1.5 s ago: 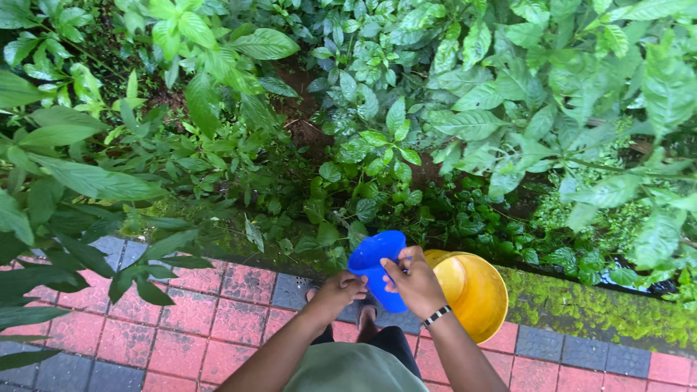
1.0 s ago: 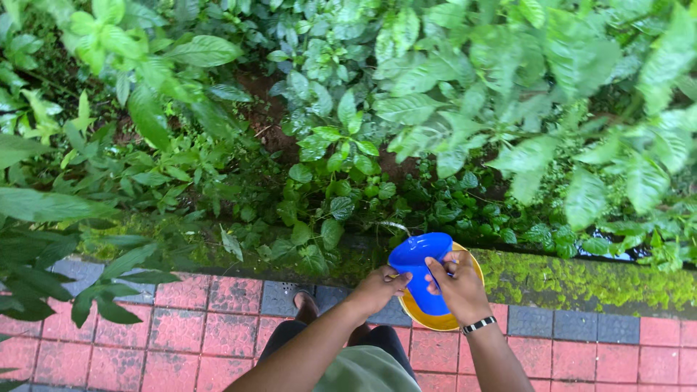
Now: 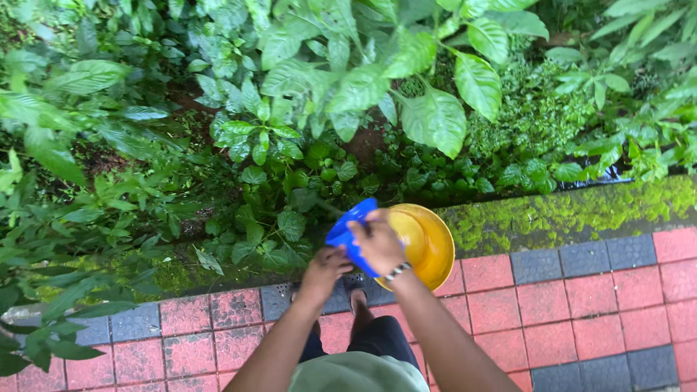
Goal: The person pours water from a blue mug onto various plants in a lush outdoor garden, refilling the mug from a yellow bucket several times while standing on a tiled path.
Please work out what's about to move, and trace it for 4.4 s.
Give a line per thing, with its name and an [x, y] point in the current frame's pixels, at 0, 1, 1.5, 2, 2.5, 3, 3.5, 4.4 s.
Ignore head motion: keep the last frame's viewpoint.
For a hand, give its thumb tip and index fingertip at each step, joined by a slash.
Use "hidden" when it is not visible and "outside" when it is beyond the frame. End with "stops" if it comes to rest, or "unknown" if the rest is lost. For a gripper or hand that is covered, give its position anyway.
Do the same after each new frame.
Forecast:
blue plastic mug: [352, 233] [422, 222] [428, 254] [393, 255] [419, 260] [430, 270] [403, 256] [329, 240]
yellow plastic bucket: [414, 248] [426, 230] [424, 241] [421, 246] [421, 253] [424, 262] stops
left hand: [342, 249]/[345, 252] [422, 284]/[424, 273] [416, 297]/[417, 290] [413, 297]/[419, 287] [415, 307]/[420, 293] [405, 297]/[394, 282] [369, 296]/[367, 263] [311, 271]/[305, 236]
right hand: [350, 223]/[361, 228] [425, 230]/[439, 227] [408, 250]/[408, 250] [399, 247]/[401, 246] [432, 272]/[438, 272] [453, 287]/[463, 286] [425, 264]/[435, 251] [345, 247]/[356, 224]

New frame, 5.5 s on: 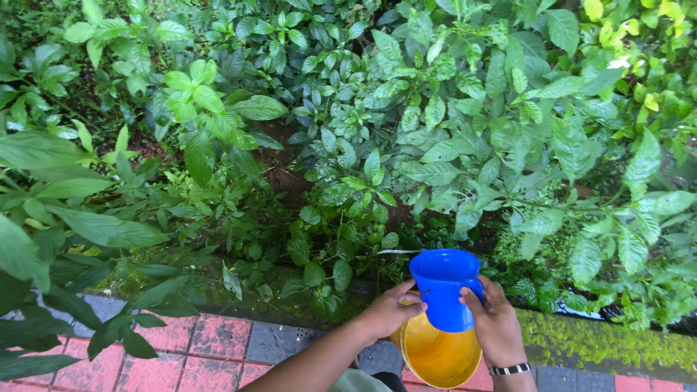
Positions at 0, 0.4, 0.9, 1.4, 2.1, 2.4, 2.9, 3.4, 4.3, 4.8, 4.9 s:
blue plastic mug: [446, 286] [407, 259] [364, 239] [410, 265] [374, 282] [341, 274] [390, 283] [434, 289] [393, 276] [401, 299] [410, 301]
left hand: [426, 308]/[418, 278] [391, 285]/[378, 259] [355, 274]/[337, 247] [395, 294]/[378, 263] [356, 314]/[347, 290] [329, 317]/[318, 287] [371, 314]/[361, 287] [424, 317]/[403, 283] [376, 310]/[364, 280] [380, 329]/[376, 303] [391, 329]/[387, 303]
right hand: [464, 292]/[470, 276] [421, 262]/[430, 244] [377, 242]/[386, 222] [426, 269]/[431, 252] [388, 285]/[397, 266] [354, 281]/[364, 257] [405, 287]/[414, 268] [448, 287]/[452, 273] [408, 275]/[416, 258] [417, 298]/[426, 284] [425, 300]/[432, 286]

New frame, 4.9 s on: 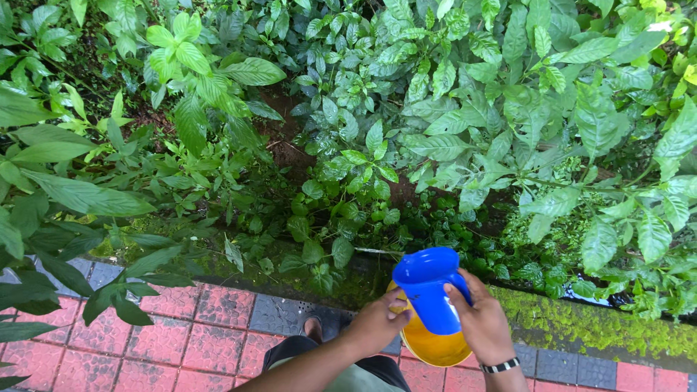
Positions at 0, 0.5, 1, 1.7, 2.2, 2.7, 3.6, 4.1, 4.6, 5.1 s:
blue plastic mug: [430, 287] [459, 289] [439, 251] [461, 263] [458, 279] [417, 256] [427, 254] [455, 317] [399, 308] [406, 313]
yellow plastic bucket: [435, 324] [435, 324] [435, 324] [435, 324] [435, 324] [435, 324] [435, 324] [435, 324] [384, 296] [384, 281]
left hand: [409, 315]/[405, 286] [438, 314]/[426, 279] [423, 280]/[405, 249] [444, 288]/[428, 251] [443, 305]/[427, 266] [409, 291]/[391, 256] [410, 300]/[394, 263] [426, 369]/[415, 326] [373, 362]/[373, 348] [366, 365]/[364, 358]
right hand: [448, 288]/[455, 272] [477, 286]/[479, 273] [456, 244]/[460, 231] [481, 256]/[484, 245] [477, 272]/[481, 261] [428, 247]/[437, 232] [441, 280]/[460, 263] [471, 335]/[482, 332] [406, 316]/[420, 311] [393, 314]/[397, 303]

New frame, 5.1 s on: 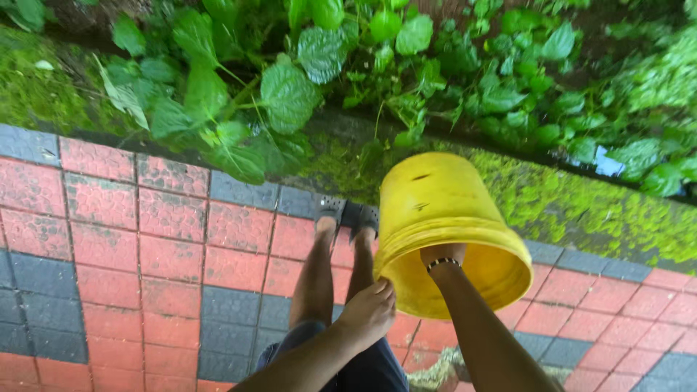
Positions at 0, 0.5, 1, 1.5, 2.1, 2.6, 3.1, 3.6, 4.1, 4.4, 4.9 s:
blue plastic mug: [443, 230] [448, 232] [419, 234] [420, 238] [422, 242] [471, 251] [459, 268] [521, 318] outside hidden hidden
yellow plastic bucket: [449, 234] [447, 230] [447, 238] [443, 232] [447, 235] [442, 230] [421, 212] [474, 228] stops
left hand: [384, 315]/[382, 301] [393, 309]/[386, 301] [394, 311]/[391, 302] [389, 307]/[387, 288] [391, 307]/[392, 289] [400, 302]/[403, 292] [336, 252]/[343, 236] outside/[481, 347] outside outside outside
right hand: [422, 229]/[430, 212] [405, 233]/[414, 220] [430, 230]/[437, 207] [407, 218]/[413, 205] [437, 216]/[443, 208] [494, 276]/[505, 282] [486, 299]/[492, 301] [571, 362]/[564, 354] outside unknown

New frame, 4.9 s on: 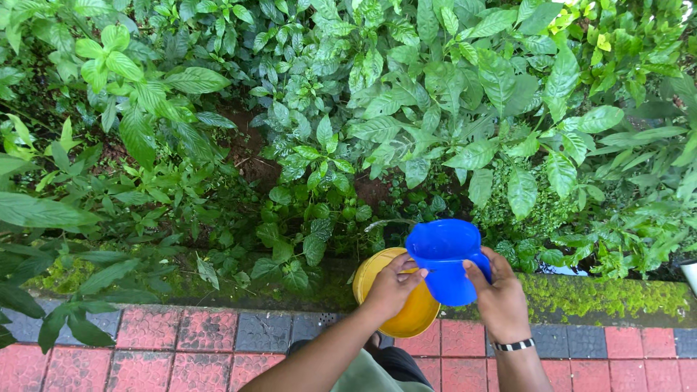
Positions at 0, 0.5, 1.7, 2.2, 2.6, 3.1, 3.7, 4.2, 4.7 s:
blue plastic mug: [448, 259] [470, 264] [352, 244] [400, 247] [457, 264] [436, 253] [359, 227] [357, 226] [439, 250]
left hand: [425, 273]/[419, 256] [446, 272]/[442, 257] [339, 268]/[338, 253] [384, 267]/[382, 256] [436, 279]/[430, 265] [417, 268]/[412, 257] [346, 253]/[339, 242] [345, 250]/[340, 243] [419, 276]/[414, 256]
right hand: [468, 264]/[475, 250] [490, 269]/[499, 256] [370, 251]/[377, 228] [419, 254]/[427, 233] [480, 268]/[486, 252] [458, 254]/[466, 239] [378, 229]/[385, 206] [375, 223]/[382, 201] [459, 250]/[468, 234]

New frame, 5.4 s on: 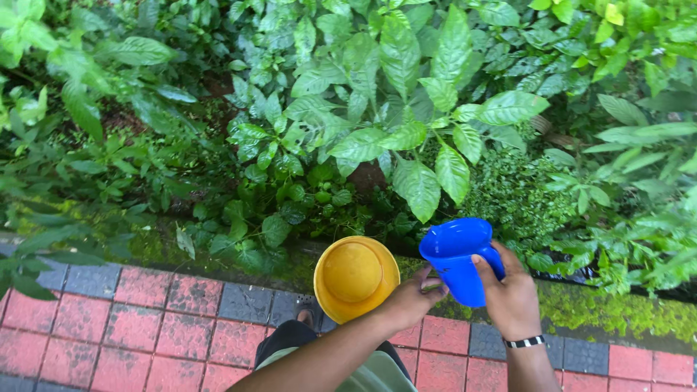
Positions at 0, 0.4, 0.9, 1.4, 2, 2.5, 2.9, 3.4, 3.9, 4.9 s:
blue plastic mug: [461, 258] [408, 255] [365, 263] [319, 269] [270, 263] [231, 251] [291, 254] [369, 256] [343, 234] [259, 199]
left hand: [447, 290]/[435, 260] [397, 287]/[392, 263] [351, 295]/[352, 274] [311, 308]/[316, 284] [278, 303]/[286, 277] [263, 297]/[256, 268] [301, 296]/[301, 265] [363, 289]/[357, 255] [347, 272]/[334, 241] [298, 242]/[282, 214]
right hand: [478, 257]/[492, 241] [422, 252]/[436, 233] [375, 264]/[390, 241] [330, 270]/[345, 245] [277, 268]/[295, 238] [236, 258]/[252, 226] [297, 256]/[317, 228] [379, 249]/[400, 231] [347, 221]/[367, 201] [256, 187]/[272, 161]

